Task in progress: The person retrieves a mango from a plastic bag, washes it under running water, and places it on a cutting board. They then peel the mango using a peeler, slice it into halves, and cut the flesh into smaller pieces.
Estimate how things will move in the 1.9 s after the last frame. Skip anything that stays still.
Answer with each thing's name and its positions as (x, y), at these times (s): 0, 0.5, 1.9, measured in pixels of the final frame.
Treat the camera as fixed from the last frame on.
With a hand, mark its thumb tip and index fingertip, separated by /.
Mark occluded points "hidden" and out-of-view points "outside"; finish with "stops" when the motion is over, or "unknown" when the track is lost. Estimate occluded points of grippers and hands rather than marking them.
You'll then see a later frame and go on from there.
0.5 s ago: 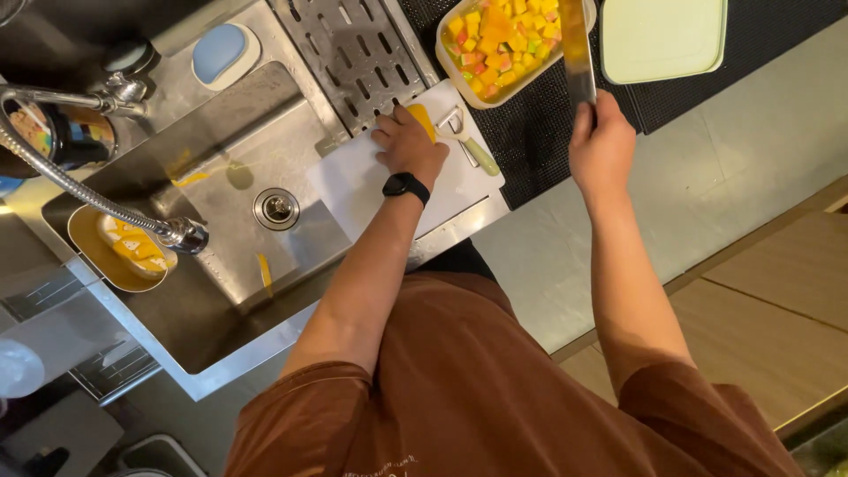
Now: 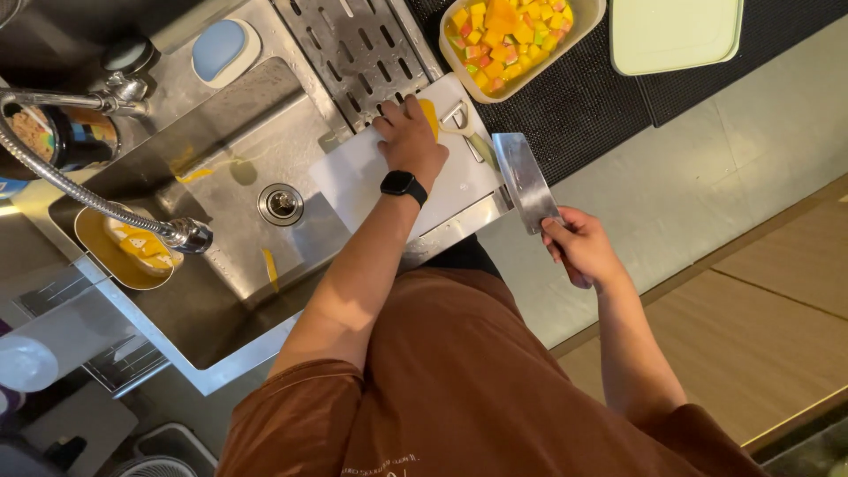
yellow mango: (425, 118) (435, 135) (279, 254)
steel cleaver with wooden handle: (533, 199) (534, 186) (299, 341)
left hand: (434, 150)/(405, 103) (439, 159)/(423, 117) (230, 232)/(253, 204)
right hand: (549, 222)/(541, 221) (548, 215)/(543, 216) (348, 358)/(331, 331)

